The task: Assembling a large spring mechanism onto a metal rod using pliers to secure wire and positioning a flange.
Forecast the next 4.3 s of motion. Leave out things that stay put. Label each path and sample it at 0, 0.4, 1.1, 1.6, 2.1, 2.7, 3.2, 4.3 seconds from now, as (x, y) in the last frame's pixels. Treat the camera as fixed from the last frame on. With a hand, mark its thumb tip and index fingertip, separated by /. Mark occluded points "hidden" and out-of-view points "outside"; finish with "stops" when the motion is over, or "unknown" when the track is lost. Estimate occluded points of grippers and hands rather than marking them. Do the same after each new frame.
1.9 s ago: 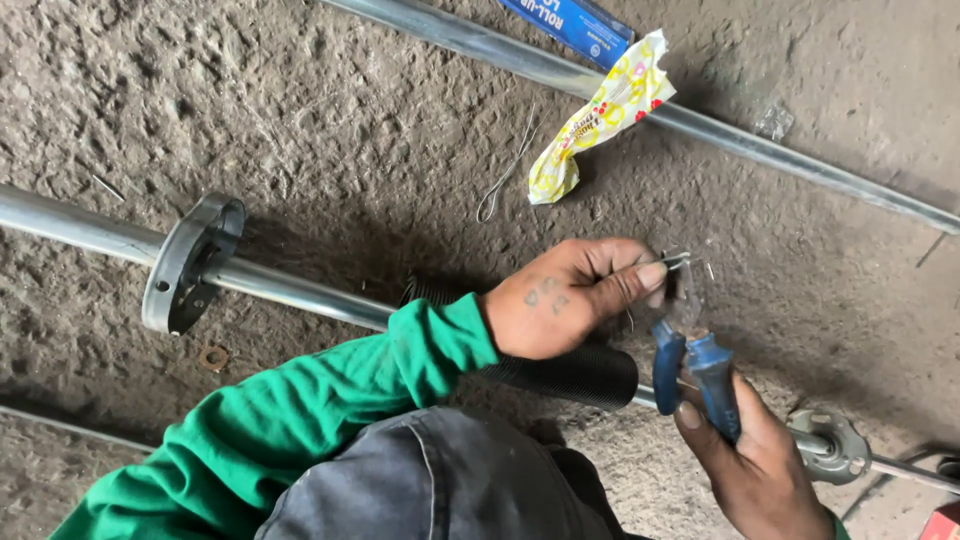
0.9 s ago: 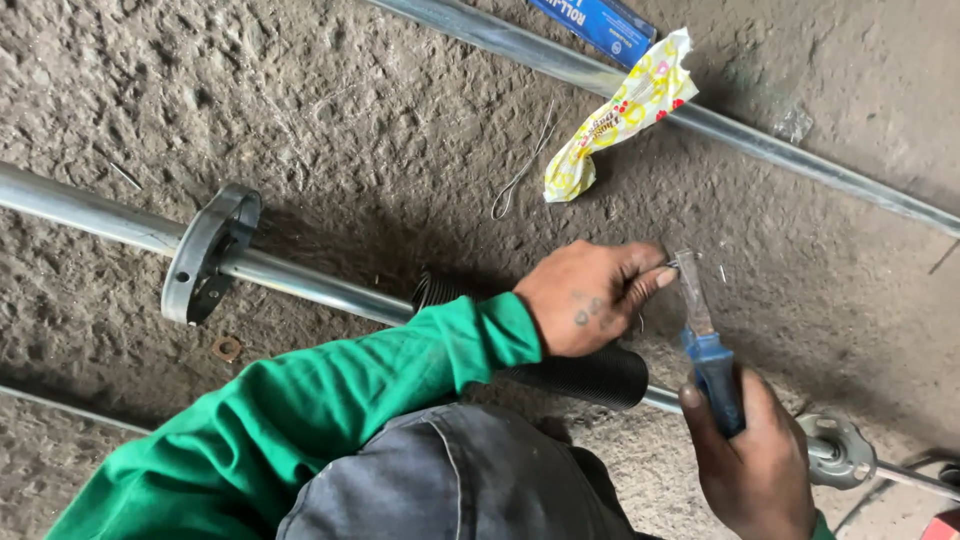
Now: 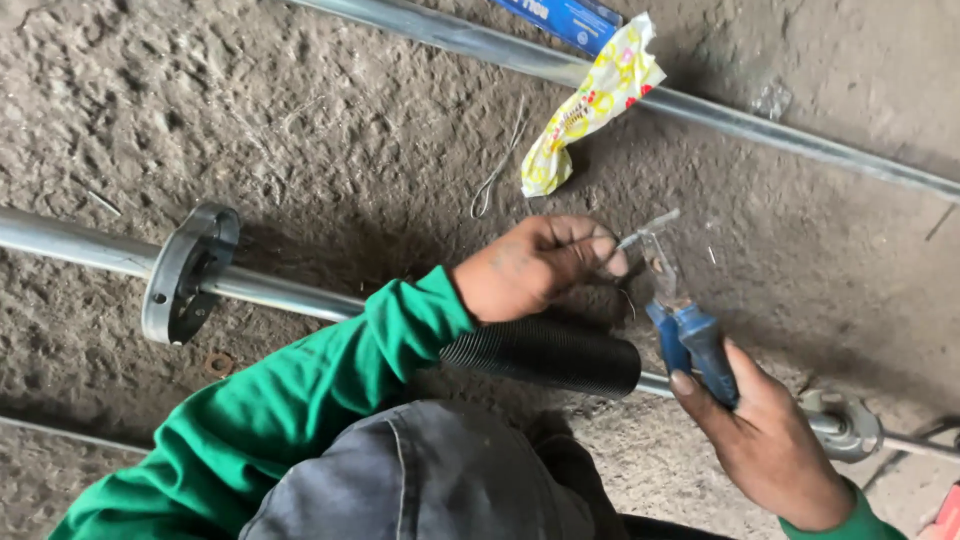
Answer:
blue-handled pliers: (681, 318) (675, 328) (695, 316) (685, 329) (697, 345) (683, 329) (667, 285) hidden
twisted tie wire: (639, 235) (627, 253) (642, 225) (644, 236) (663, 254) (694, 245) (713, 221) hidden
left hand: (603, 256)/(615, 275) (598, 275)/(604, 298) (584, 253)/(584, 272) (583, 268)/(592, 281) (598, 294)/(601, 305) (628, 286)/(622, 287) (643, 284)/(636, 286) (818, 299)/(802, 301)
right hand: (683, 386)/(673, 353) (674, 382)/(682, 367) (692, 373)/(685, 341) (666, 384)/(676, 338) (669, 386)/(669, 354) (669, 378)/(688, 344) (709, 357)/(720, 317) (789, 271)/(791, 269)

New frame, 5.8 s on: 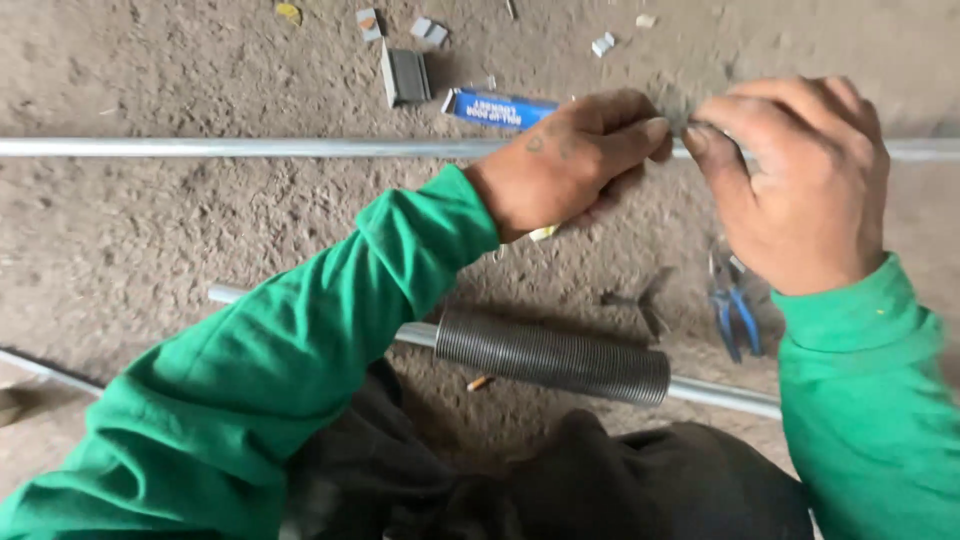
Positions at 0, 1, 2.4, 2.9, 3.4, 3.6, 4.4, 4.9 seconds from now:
twisted tie wire: (678, 126) (537, 66) hidden (564, 252) (622, 271) (599, 283) (534, 272) (447, 323)
large black coil spring: (552, 357) (552, 357) (552, 357) (552, 357) (555, 317) (553, 290) (524, 293) (551, 297)
metal rod with flanges: (417, 333) (417, 333) (417, 333) (417, 333) (426, 295) (435, 249) (377, 232) (338, 216)
left hand: (650, 137)/(655, 164) (475, 60)/(494, 118) (425, 59)/(454, 76) (412, 269)/(426, 224) (453, 305)/(480, 271) (470, 246)/(484, 216) (472, 284)/(491, 254) (498, 298)/(504, 259)
right hand: (707, 137)/(710, 121) (604, 107)/(621, 10) (460, 182)/(481, 126) (564, 254)/(591, 266) (619, 285)/(630, 296) (598, 294)/(611, 311) (534, 281)/(555, 287) (435, 330)/(437, 347)

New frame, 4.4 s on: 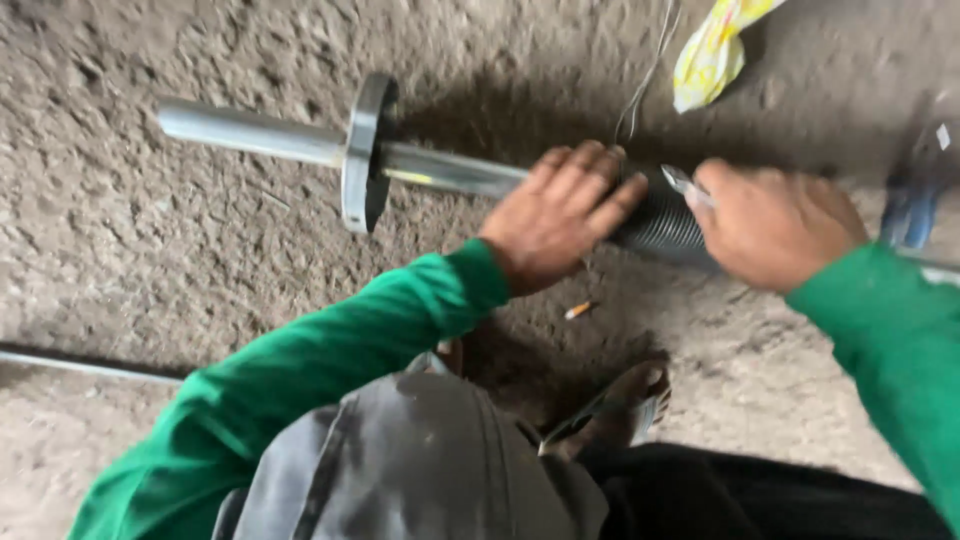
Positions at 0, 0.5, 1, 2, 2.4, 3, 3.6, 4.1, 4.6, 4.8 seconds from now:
twisted tie wire: (687, 186) (555, 276) (532, 254) (538, 258) (542, 267) (569, 237) (598, 204) (542, 198) (527, 212) (529, 218)
large black coil spring: (667, 219) (692, 213) (696, 221) (705, 230) (713, 240) (699, 230) (689, 234) (667, 216) (612, 211) (607, 215)
metal rod with flanges: (458, 172) (395, 194) stops
left hand: (591, 220)/(628, 171) (619, 229)/(602, 165) (596, 231)/(627, 150) (591, 252)/(628, 172) (602, 260)/(620, 186) (636, 248)/(618, 182) (524, 274)/(513, 243) (532, 253)/(519, 268) (526, 254)/(520, 254) (527, 257)/(519, 255)
right hand: (695, 201)/(721, 204) (546, 294)/(546, 312) (513, 247)/(499, 278) (554, 253)/(521, 282) (556, 264)/(519, 292) (518, 311)/(520, 318) (592, 225)/(603, 240) (559, 210)/(577, 215) (563, 225)/(581, 216) (562, 228)/(582, 222)

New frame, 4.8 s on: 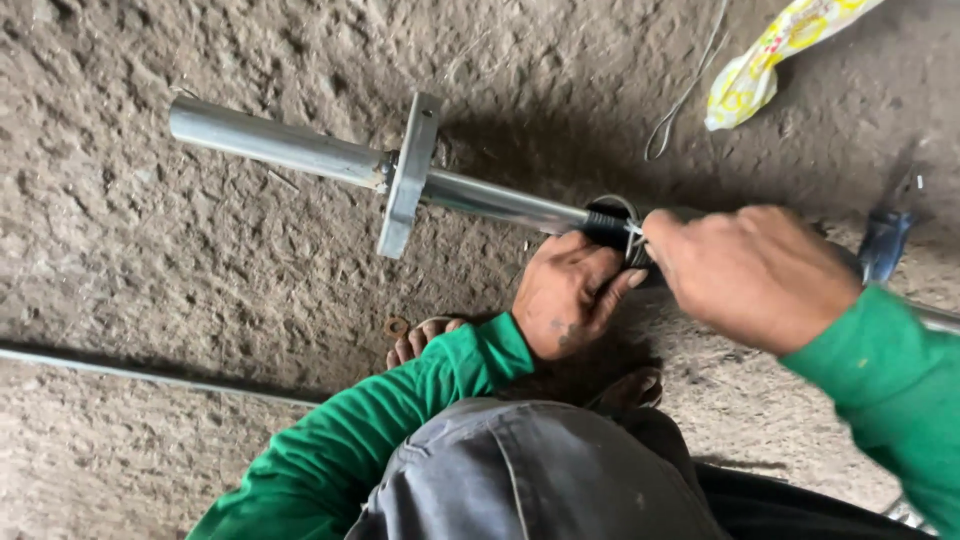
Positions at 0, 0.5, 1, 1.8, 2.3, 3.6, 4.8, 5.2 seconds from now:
twisted tie wire: (634, 237) (635, 231) (601, 248) hidden hidden (686, 209) stops
large black coil spring: (705, 247) (657, 259) (710, 270) (809, 290) (794, 279) (676, 257) (743, 264) (759, 260)
left hand: (634, 277)/(623, 273) (618, 296)/(607, 259) (607, 274)/(595, 260) (603, 281)/(609, 259) (606, 279)/(593, 276) (813, 196)/(840, 130) (702, 113)/(673, 96) (693, 113)/(649, 68)
right hand: (672, 255)/(691, 251) (682, 247)/(697, 244) (646, 258)/(660, 251) (623, 262)/(638, 267) (606, 265)/(607, 265) (685, 296)/(701, 218) (692, 267)/(718, 216) (667, 255)/(697, 200)

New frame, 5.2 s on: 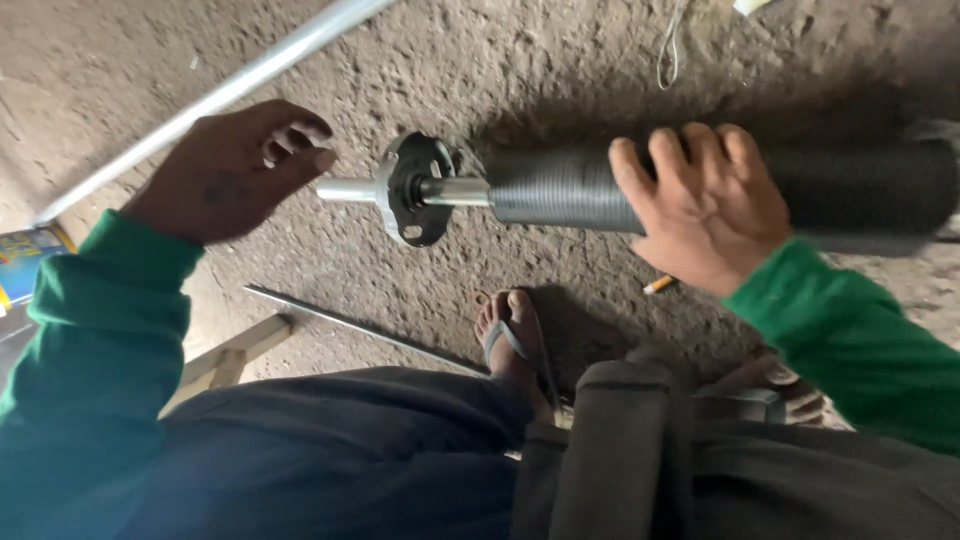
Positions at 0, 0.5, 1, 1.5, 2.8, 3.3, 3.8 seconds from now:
large black coil spring: (713, 192) (684, 199) (699, 187) (669, 183) hidden hidden hidden
left hand: (323, 161)/(322, 137) (306, 166)/(307, 135) (336, 166)/(330, 127) (456, 198)/(442, 197) (476, 154)/(482, 151) unknown
right hand: (652, 209)/(626, 138) (637, 212)/(605, 158) (614, 248)/(612, 154) (601, 276)/(632, 172) unknown

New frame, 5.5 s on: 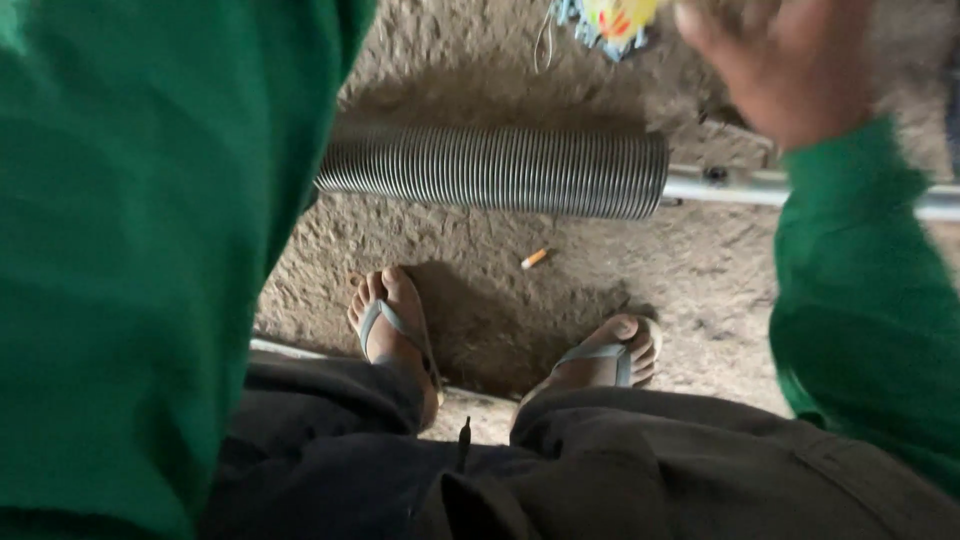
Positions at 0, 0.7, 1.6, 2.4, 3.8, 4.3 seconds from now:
yellow printed plastic bag: (615, 18) outside (364, 35) stops
right hand: (703, 43)/outside outside (666, 190)/(679, 151) (785, 110)/(795, 87) (588, 92)/(590, 46) (569, 100)/(558, 67)

